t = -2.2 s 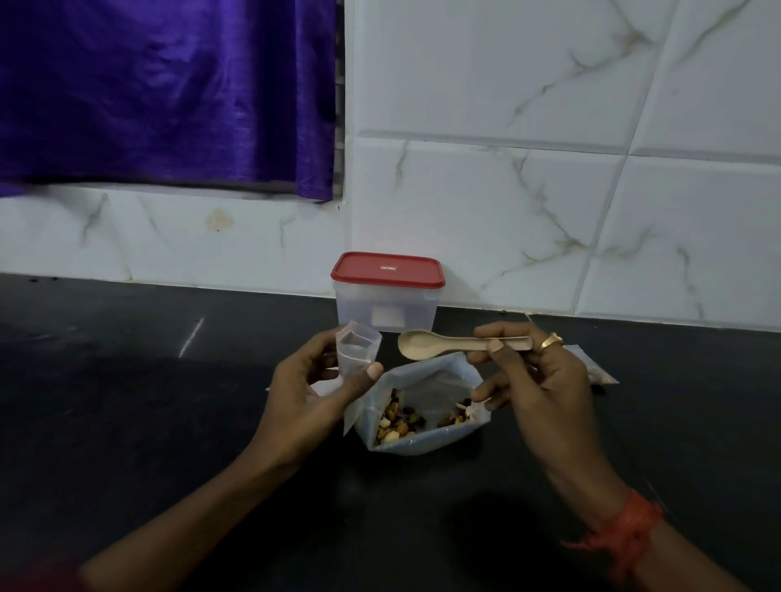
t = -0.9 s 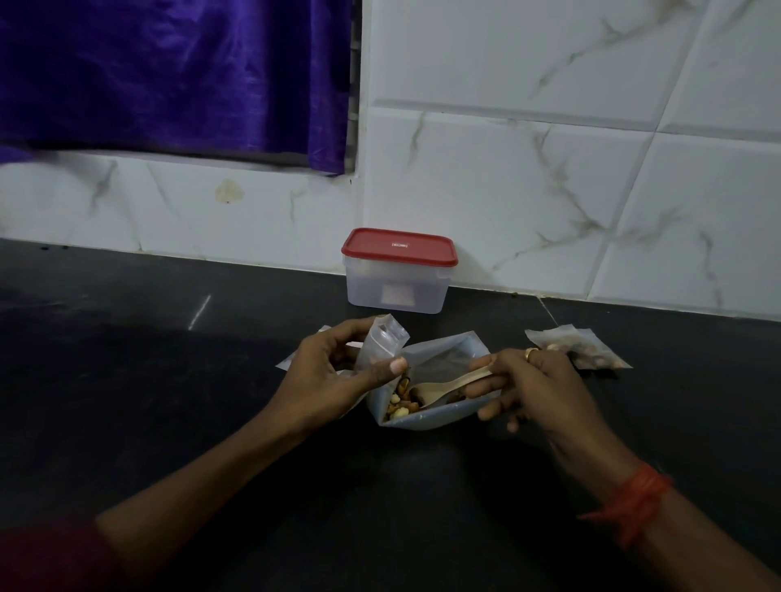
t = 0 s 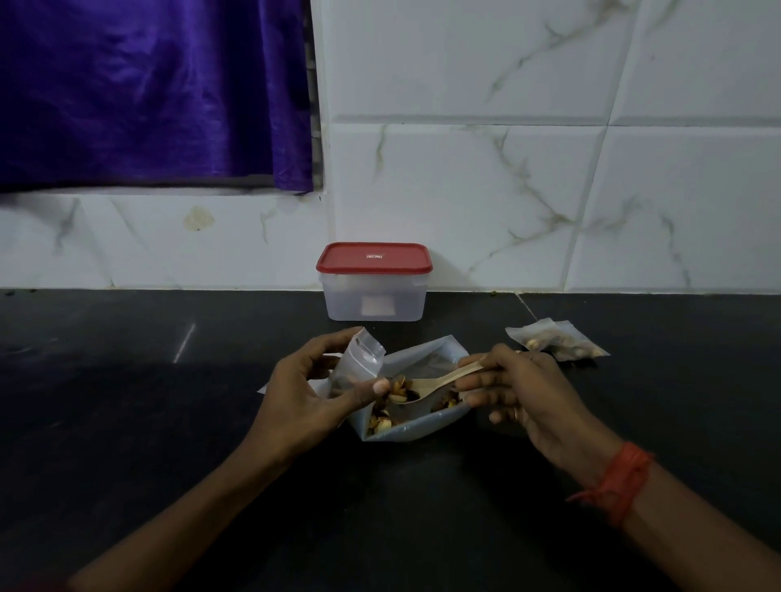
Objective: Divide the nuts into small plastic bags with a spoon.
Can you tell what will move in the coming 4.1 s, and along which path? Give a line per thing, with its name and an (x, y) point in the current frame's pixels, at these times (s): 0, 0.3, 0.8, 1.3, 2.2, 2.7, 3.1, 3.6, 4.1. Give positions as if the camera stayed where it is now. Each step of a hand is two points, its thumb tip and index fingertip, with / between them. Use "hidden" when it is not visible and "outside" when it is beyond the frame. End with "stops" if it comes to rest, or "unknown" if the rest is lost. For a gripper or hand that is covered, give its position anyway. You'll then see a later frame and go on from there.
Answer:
wooden spoon: (437, 382) (443, 344) (416, 340) (448, 361) (431, 366) (440, 368) (453, 371) (425, 397) (424, 399)
small clear zip bag: (358, 369) (360, 373) (356, 374) (337, 359) (354, 369) stops
left hand: (385, 386)/(364, 329) (386, 398)/(367, 331) (384, 390)/(368, 330) (358, 360)/(347, 323) (372, 383)/(363, 334) (373, 384)/(366, 334) (373, 386)/(366, 334) (378, 387)/(366, 337) (378, 390)/(370, 337)
right hand: (481, 359)/(457, 365) (496, 331)/(468, 331) (451, 348)/(430, 332) (473, 344)/(456, 344) (463, 357)/(439, 359) (470, 357)/(444, 358) (481, 348)/(459, 356) (463, 367)/(442, 378) (459, 373)/(438, 384)

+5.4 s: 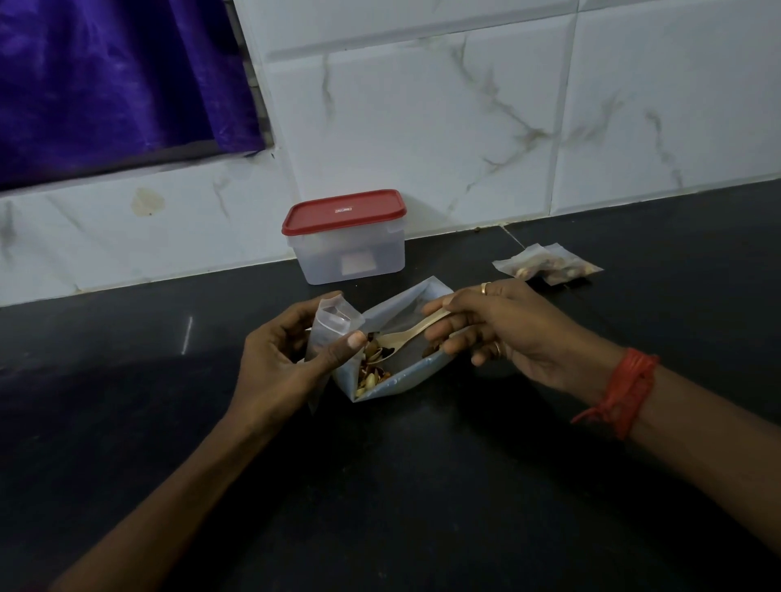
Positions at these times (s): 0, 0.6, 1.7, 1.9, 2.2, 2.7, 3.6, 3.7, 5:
wooden spoon: (409, 333) (403, 298) (417, 339) (418, 339) stops
small clear zip bag: (332, 333) (336, 340) (329, 337) (352, 340) (371, 354) (372, 334) (368, 323) (374, 326) (401, 368)
left hand: (353, 345)/(341, 297) (374, 355)/(351, 296) (369, 334)/(336, 268) (392, 352)/(360, 277) (394, 353)/(353, 272) (396, 360)/(390, 351) (367, 326)/(376, 304) (373, 331)/(380, 303) (378, 338)/(380, 332)
right hand: (441, 298)/(422, 311) (447, 267)/(421, 274) (428, 317)/(417, 283) (376, 340)/(362, 305) (406, 320)/(399, 319) (407, 300)/(402, 272) (401, 340)/(393, 305) (395, 340)/(391, 311) (393, 329)/(397, 325)

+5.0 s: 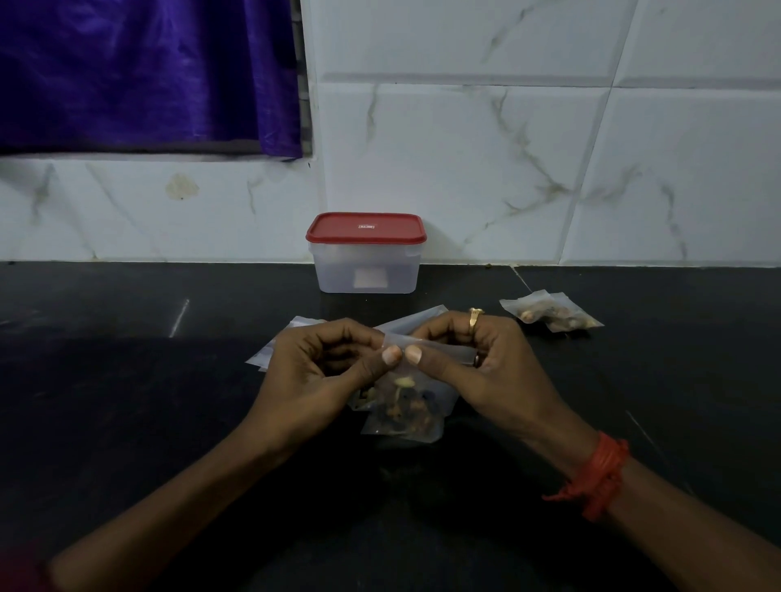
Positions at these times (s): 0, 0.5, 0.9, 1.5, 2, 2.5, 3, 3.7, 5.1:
small clear zip bag: (414, 388) (415, 394) (408, 391) (393, 372) (390, 329) (529, 283) (527, 302) stops
small clear zip bag: (276, 342) (276, 342) (276, 342) hidden hidden hidden hidden (299, 342) (312, 303)
left hand: (390, 356)/(393, 350) (399, 361)/(397, 358) (390, 356)/(393, 353) (369, 337)/(370, 332) (345, 313)/(350, 307) (333, 310)/(342, 293) (338, 317)/(342, 296) (296, 345)/(273, 322) (278, 294)/(292, 288)
right hand: (405, 350)/(409, 346) (410, 353)/(406, 350) (410, 352)/(407, 349) (434, 341)/(437, 341) (416, 362)/(418, 329) (553, 275)/(558, 270) (554, 309)/(537, 300) (409, 372)/(389, 355) (410, 363)/(394, 333)

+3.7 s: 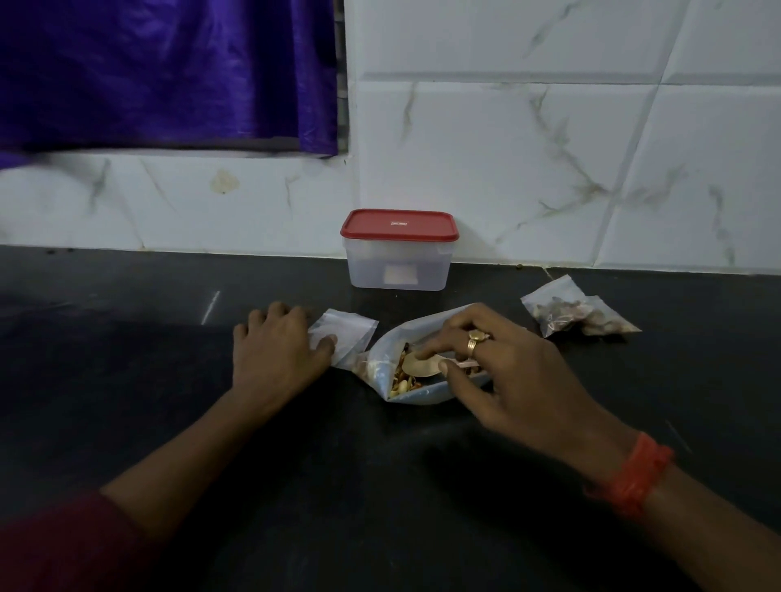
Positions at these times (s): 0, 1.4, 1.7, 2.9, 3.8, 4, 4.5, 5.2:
small clear zip bag: (332, 333) (350, 295) (402, 341) (394, 320) (409, 335) (410, 335) (404, 331) (426, 324)
left hand: (329, 337)/(307, 314) (317, 286)/(331, 281) (391, 321)/(392, 321) (424, 343)/(420, 346) (429, 350)/(430, 360) (435, 355)/(427, 362) (430, 361)/(430, 374) (374, 311)/(387, 312)
right hand: (443, 367)/(423, 349) (444, 358)/(429, 328) (423, 367)/(419, 342) (429, 366)/(428, 340) (443, 350)/(441, 342) (440, 353)/(442, 336) (456, 350)/(434, 342) (469, 342)/(453, 335)

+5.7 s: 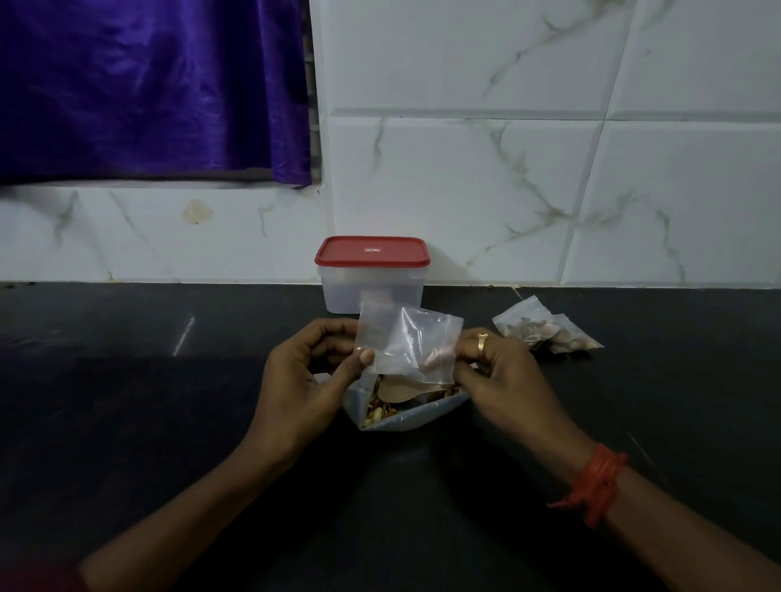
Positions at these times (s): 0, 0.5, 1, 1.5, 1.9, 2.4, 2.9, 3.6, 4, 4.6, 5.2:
wooden spoon: (421, 388) (421, 388) (421, 388) (421, 388) (421, 388) (421, 388) (421, 388) (431, 390) (438, 379) (452, 344) (428, 355)
small clear zip bag: (409, 343) (411, 348) (407, 352) (393, 386) (386, 394) (377, 396) (362, 377) (350, 368) (353, 370) (363, 374) (365, 380)
left hand: (371, 356)/(364, 329) (366, 353)/(375, 353) (361, 348)/(371, 351) (419, 426)/(405, 338) (417, 439)/(411, 350) (407, 440)/(400, 358) (387, 407)/(375, 341) (370, 376)/(357, 325) (368, 381)/(359, 329) (377, 388)/(369, 339) (387, 387)/(378, 347)
right hand: (447, 364)/(423, 358) (437, 364)/(425, 350) (425, 378)/(419, 341) (415, 409)/(415, 386) (413, 391)/(409, 396) (413, 409)/(395, 373) (460, 350)/(437, 346) (459, 383)/(460, 375) (457, 383)/(450, 358) (463, 330)/(452, 331) (397, 310)/(416, 327)

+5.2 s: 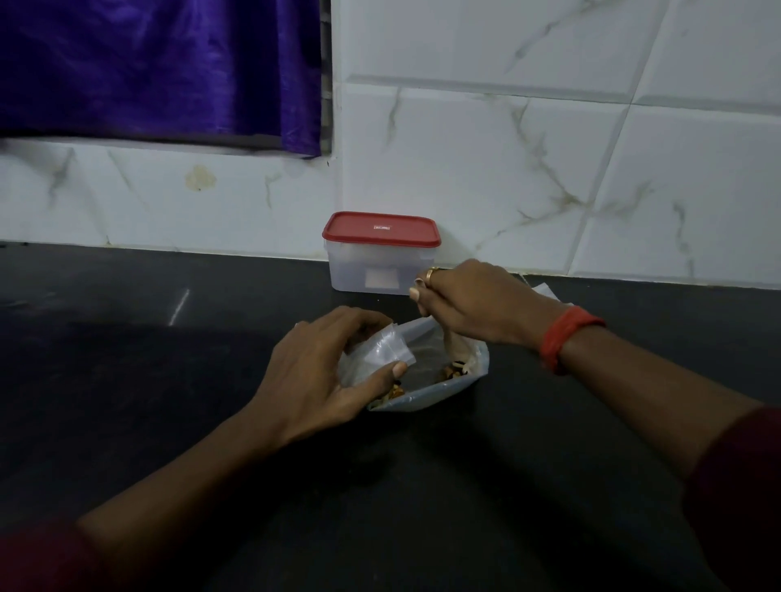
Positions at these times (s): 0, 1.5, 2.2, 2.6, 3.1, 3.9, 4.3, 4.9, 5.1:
wooden spoon: (447, 334) (450, 375) (437, 360) (434, 357) (440, 369) (427, 357) (463, 350) (472, 357) (464, 361)
large open plastic bag of nuts: (428, 366) (425, 395) (419, 405) (423, 406) (418, 405) (416, 395) (421, 372) (426, 367) (426, 367)
left hand: (399, 366)/(390, 325) (390, 346)/(379, 326) (385, 339)/(374, 325) (389, 339)/(378, 327) (385, 335)/(374, 328) (376, 328)/(365, 320) (378, 328)/(368, 318) (382, 333)/(375, 320) (383, 331)/(376, 319)
right hand: (410, 288)/(427, 308) (417, 307)/(434, 342) (439, 295)/(433, 332) (435, 291)/(431, 329) (446, 321)/(443, 342) (443, 327)/(431, 337) (469, 344)/(471, 337) (481, 333)/(480, 337) (471, 352)/(472, 341)

